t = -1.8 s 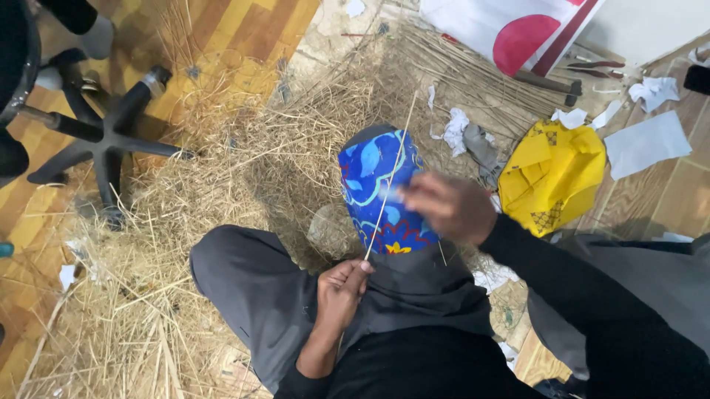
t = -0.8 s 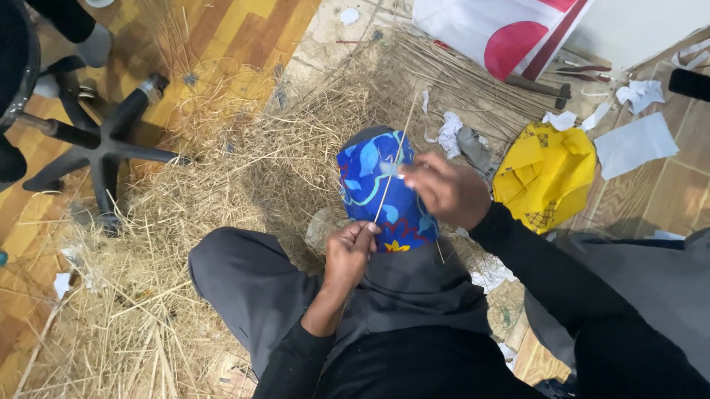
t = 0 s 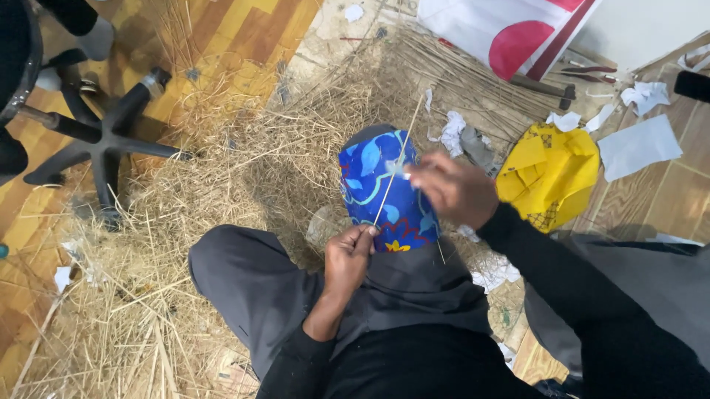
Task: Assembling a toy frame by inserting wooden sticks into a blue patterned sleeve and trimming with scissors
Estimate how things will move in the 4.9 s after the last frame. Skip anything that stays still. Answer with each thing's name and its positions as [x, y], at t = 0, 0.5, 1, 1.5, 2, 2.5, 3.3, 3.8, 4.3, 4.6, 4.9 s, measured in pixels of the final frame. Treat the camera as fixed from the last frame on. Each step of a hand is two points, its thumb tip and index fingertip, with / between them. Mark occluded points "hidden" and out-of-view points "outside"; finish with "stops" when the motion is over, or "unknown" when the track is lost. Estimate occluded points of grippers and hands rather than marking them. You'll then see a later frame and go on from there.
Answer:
thin bamboo stick: [376, 223] [369, 220] [384, 211] [374, 208] [370, 211] [369, 214] [367, 222] [372, 209] [371, 208] [369, 213] [367, 216]
red-handled utility knife: [426, 177] [493, 89] [433, 159] [418, 183] [423, 179] [420, 187] [415, 195] [422, 179] [418, 188] [422, 182] [497, 88]
left hand: [371, 230]/[379, 239] [366, 228]/[374, 237] [379, 210]/[387, 213] [371, 222]/[372, 225] [368, 224]/[369, 228] [364, 226]/[365, 230] [364, 232]/[364, 239] [375, 217]/[373, 217] [375, 209]/[373, 215] [373, 216]/[369, 224] [366, 225]/[365, 224]
right hand: [415, 181]/[409, 174] [476, 83]/[474, 75] [409, 155]/[413, 155] [405, 186]/[400, 175] [411, 180]/[409, 179] [408, 188]/[408, 188] [399, 198]/[391, 194] [408, 184]/[394, 178] [402, 192]/[396, 190] [413, 183]/[406, 182] [489, 87]/[486, 79]

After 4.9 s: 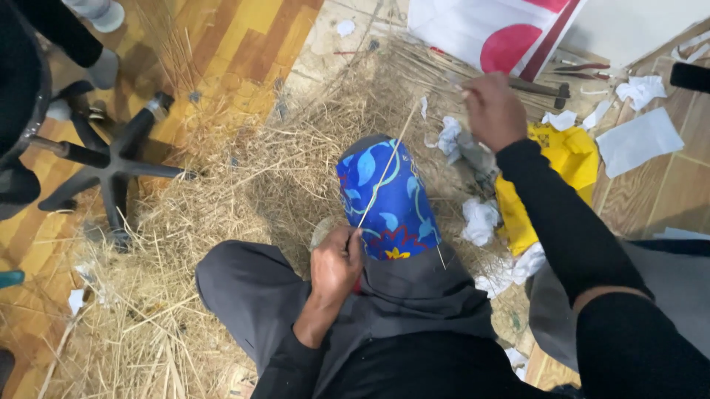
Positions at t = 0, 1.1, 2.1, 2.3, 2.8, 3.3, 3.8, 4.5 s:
thin bamboo stick: [359, 226] [368, 224] [366, 225] [365, 227] [365, 232] [362, 234] [383, 203] [249, 158]
red-handled utility knife: [479, 98] [416, 186] [405, 208] [409, 191] [416, 188] [470, 107] [412, 180] [419, 224]
left hand: [358, 234]/[357, 234] [370, 227]/[371, 235] [367, 228]/[369, 235] [368, 230]/[368, 236] [363, 235]/[367, 244] [362, 240]/[364, 247] [372, 226]/[379, 229] [341, 201]/[340, 204]
right hand: [471, 97]/[468, 89] [405, 186]/[405, 166] [391, 209]/[387, 207] [394, 197]/[395, 198] [408, 191]/[404, 189] [460, 106]/[461, 99] [390, 183]/[387, 183] [409, 229]/[412, 220]

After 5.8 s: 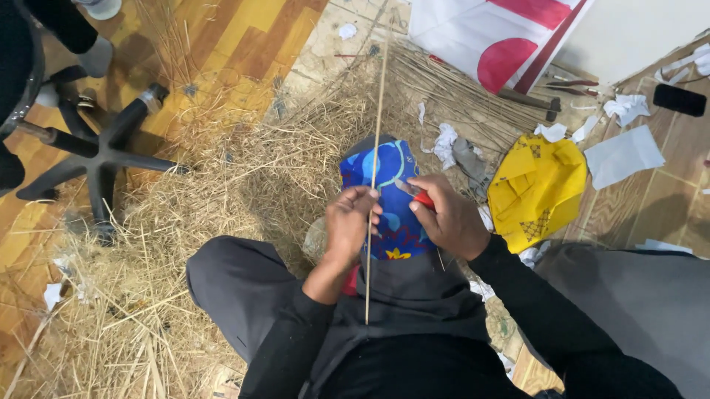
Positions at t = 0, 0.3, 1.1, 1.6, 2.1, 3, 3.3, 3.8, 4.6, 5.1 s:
thin bamboo stick: [375, 172] [354, 156] [398, 172] [395, 163] [395, 161] [390, 166] [391, 168] [388, 173] [387, 177] [381, 188]
red-handled utility knife: [424, 198] [417, 196] [419, 200] [414, 199] [415, 207] [410, 205] [414, 198] [411, 197] [411, 210] [420, 178]
left hand: [373, 192]/[377, 194] [350, 167]/[356, 170] [379, 216]/[381, 221] [374, 217]/[377, 222] [376, 216]/[379, 221] [374, 218]/[377, 223] [375, 218]/[379, 223] [369, 223]/[372, 230] [368, 228]/[372, 239] [361, 246]/[367, 254]
right hand: [411, 203]/[409, 180] [406, 200]/[401, 181] [404, 207]/[399, 202] [396, 206]/[389, 197] [400, 214]/[391, 202] [397, 214]/[388, 201] [400, 206]/[389, 194] [396, 205]/[382, 192] [398, 217]/[383, 206] [411, 183]/[403, 178]

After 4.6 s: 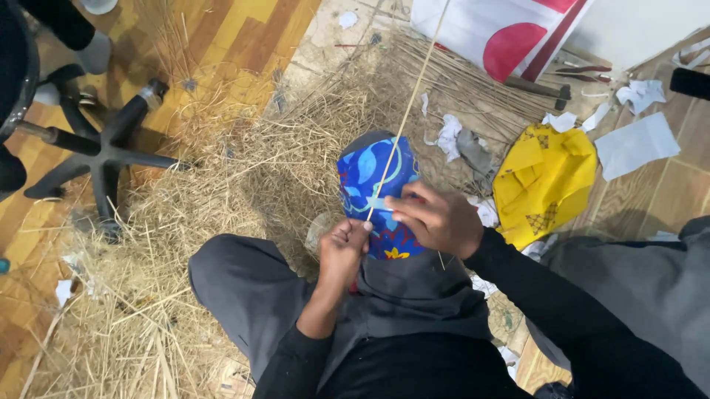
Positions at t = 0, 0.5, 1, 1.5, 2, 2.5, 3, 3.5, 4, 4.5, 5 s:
thin bamboo stick: [386, 172] [380, 183] [376, 191] [372, 207] [369, 209] [353, 239] [362, 231] [368, 217] [365, 226] [372, 225] [370, 223]
red-handled utility knife: [409, 205] [418, 172] [408, 188] [410, 194] [409, 201] [411, 170] [408, 195] [422, 179] [432, 197] [438, 201] [414, 190]
left hand: [367, 224]/[371, 234] [360, 242]/[366, 249] [364, 225]/[369, 226] [367, 222]/[369, 236] [372, 210]/[374, 222] [353, 243]/[357, 255] [360, 237]/[363, 246] [369, 218]/[371, 226] [366, 231]/[367, 235] [373, 228]/[373, 234] [370, 226]/[373, 236]
right hand: [396, 213]/[380, 202] [410, 177]/[402, 172] [393, 195]/[378, 181] [395, 200]/[382, 187] [397, 207]/[382, 194] [398, 175]/[393, 170] [393, 204]/[387, 196] [408, 183]/[406, 181] [417, 200]/[413, 189] [421, 203]/[416, 190] [401, 196]/[393, 192]

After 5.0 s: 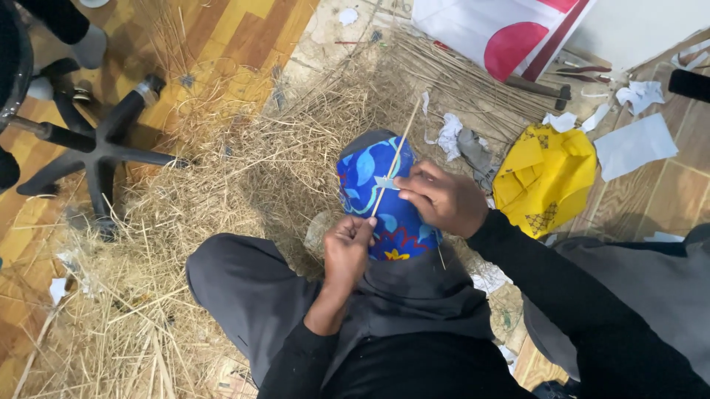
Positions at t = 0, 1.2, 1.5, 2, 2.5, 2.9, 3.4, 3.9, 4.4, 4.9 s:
red-handled utility knife: [417, 185] [406, 202] [406, 201] [419, 171] [468, 108] [410, 204] [409, 198] [415, 179] [424, 178] [460, 162]
left hand: [372, 222]/[375, 232] [367, 221]/[368, 236] [365, 222]/[368, 233] [370, 228]/[372, 240] [366, 231]/[368, 240] [367, 225]/[370, 237] [366, 227]/[369, 239] [365, 229]/[368, 242] [367, 231]/[369, 245] [373, 239]/[377, 240]
right hand: [403, 192]/[396, 187] [391, 207]/[382, 203] [391, 206]/[388, 203] [404, 175]/[409, 178] [451, 106]/[455, 106] [398, 202]/[391, 202] [395, 204]/[387, 200] [399, 187]/[402, 188] [410, 184]/[402, 181] [455, 142]/[451, 139]

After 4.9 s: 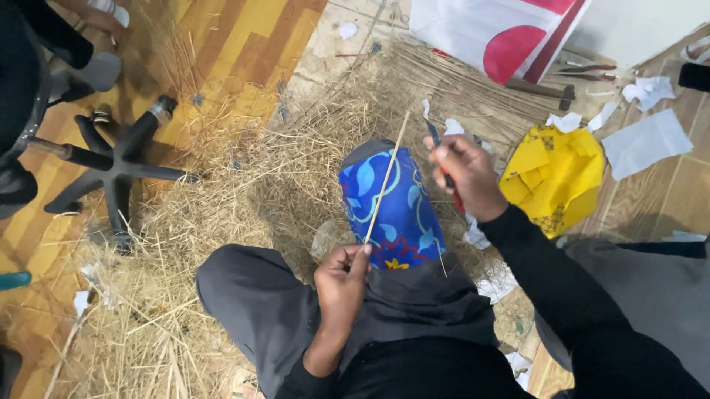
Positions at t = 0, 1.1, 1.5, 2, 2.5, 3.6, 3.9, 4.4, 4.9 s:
thin bamboo stick: [366, 244] [367, 232] [363, 236] [361, 239] [362, 245] [366, 249] [375, 262] [376, 265] [365, 243]
red-handled utility knife: [447, 173] [407, 205] [403, 201] [403, 192] [403, 213] [456, 132] [422, 210] [418, 208] [405, 212]
left hand: [366, 251]/[370, 252] [368, 237]/[372, 241] [364, 237]/[371, 244] [362, 241]/[368, 251] [362, 248]/[366, 257] [367, 256]/[371, 254] [377, 273]/[374, 269] [379, 277]/[375, 271] [367, 247]/[370, 254]
right hand: [441, 154]/[438, 150] [393, 213]/[386, 204] [389, 206]/[388, 204] [386, 201]/[391, 200] [395, 218]/[392, 218] [443, 138]/[439, 121] [403, 204]/[391, 200] [403, 203]/[394, 200] [391, 219]/[382, 208]

